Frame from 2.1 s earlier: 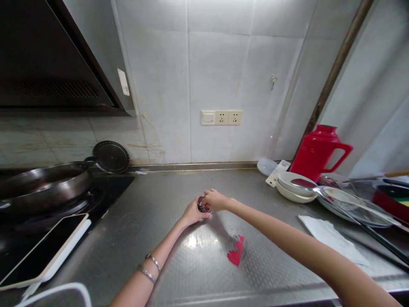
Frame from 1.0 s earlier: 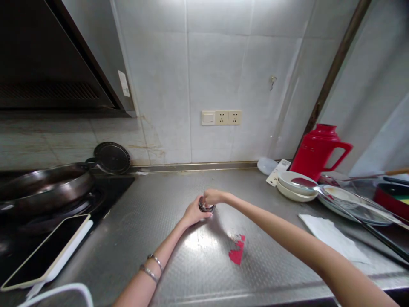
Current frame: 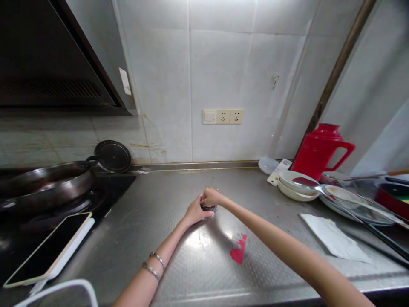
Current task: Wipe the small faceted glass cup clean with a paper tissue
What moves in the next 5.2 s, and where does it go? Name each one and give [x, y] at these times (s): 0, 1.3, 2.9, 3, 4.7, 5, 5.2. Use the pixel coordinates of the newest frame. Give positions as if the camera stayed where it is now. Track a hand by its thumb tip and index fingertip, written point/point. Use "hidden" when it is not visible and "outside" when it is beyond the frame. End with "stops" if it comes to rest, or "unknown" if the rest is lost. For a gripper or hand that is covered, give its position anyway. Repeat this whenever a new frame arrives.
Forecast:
small folded white tissue: hidden [208, 201] [206, 209] [203, 205] [201, 209] stops
right hand: [206, 202]/[205, 203] [219, 204]/[211, 202] [212, 213]/[214, 216] [212, 211]/[210, 212] [205, 214]/[202, 222] [200, 214]/[199, 222] [203, 214]/[202, 219]

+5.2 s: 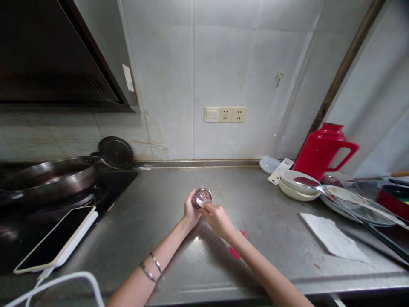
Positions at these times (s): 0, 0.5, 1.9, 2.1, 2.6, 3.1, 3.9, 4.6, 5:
small folded white tissue: [200, 202] [208, 204] [199, 200] [204, 202] [207, 208] [199, 203] [205, 208] [201, 204] [198, 199]
left hand: [196, 190]/[203, 189] [197, 187]/[212, 194] [196, 189]/[204, 190] [196, 186]/[206, 188] [205, 192]/[212, 198] [196, 190]/[204, 193] [201, 188]/[211, 197] [200, 190]/[206, 195] [193, 188]/[202, 191]
right hand: [203, 210]/[202, 214] [214, 209]/[215, 212] [204, 210]/[201, 209] [212, 208]/[208, 208] [218, 208]/[217, 212] [201, 206]/[200, 218] [212, 212]/[214, 214] [205, 207]/[208, 217] [199, 208]/[198, 210]

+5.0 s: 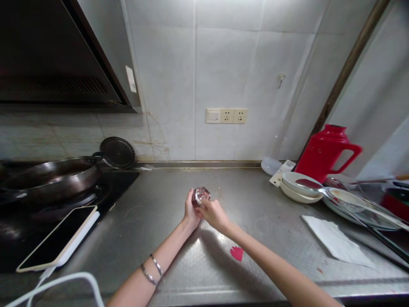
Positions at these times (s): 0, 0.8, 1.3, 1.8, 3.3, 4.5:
small folded white tissue: [199, 200] [204, 210] [199, 200] [200, 201] [202, 203] [194, 200]
left hand: [194, 190]/[203, 193] [203, 194]/[208, 198] [197, 192]/[203, 197] stops
right hand: [200, 209]/[199, 211] [216, 215]/[210, 214] [202, 209]/[200, 218] [209, 211]/[202, 209] [207, 210]/[204, 212] [193, 203]/[196, 215]

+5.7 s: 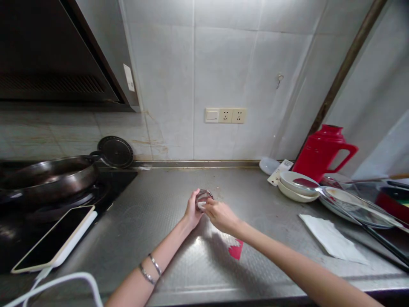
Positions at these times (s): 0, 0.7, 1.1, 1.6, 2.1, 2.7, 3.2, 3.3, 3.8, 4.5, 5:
small folded white tissue: [201, 205] [201, 206] [205, 206] [198, 198] [201, 203] [203, 208] [197, 197] [197, 197] [203, 202] [204, 201] [208, 196]
right hand: [206, 210]/[205, 214] [210, 209]/[208, 211] [215, 208]/[214, 210] [197, 202]/[197, 214] [210, 208]/[205, 208] [214, 212]/[212, 214] [196, 197]/[196, 211] [193, 199]/[196, 209] [212, 209]/[208, 208] [205, 208]/[206, 218] [212, 191]/[211, 199]

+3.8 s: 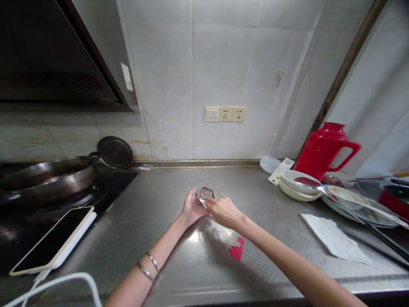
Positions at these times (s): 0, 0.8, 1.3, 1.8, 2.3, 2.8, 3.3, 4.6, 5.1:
small faceted glass cup: [205, 198] [206, 202] [205, 201] [201, 198] [201, 206] [202, 203] [201, 200] [197, 198] hidden
small folded white tissue: [203, 202] [203, 202] [207, 196] [217, 184] [195, 195] [204, 192] [206, 193] [195, 199] [194, 201]
left hand: [197, 189]/[207, 193] [198, 190]/[208, 197] [198, 189]/[207, 193] [195, 188]/[209, 195] [199, 193]/[208, 208] [199, 191]/[212, 205] [195, 191]/[207, 199] [194, 193]/[199, 196] unknown
right hand: [211, 209]/[207, 208] [205, 208]/[206, 218] [212, 191]/[211, 199] [219, 182]/[216, 185] [201, 200]/[193, 197] [209, 197]/[202, 197] [211, 197]/[204, 197] [201, 208]/[192, 197] [201, 209]/[191, 200]

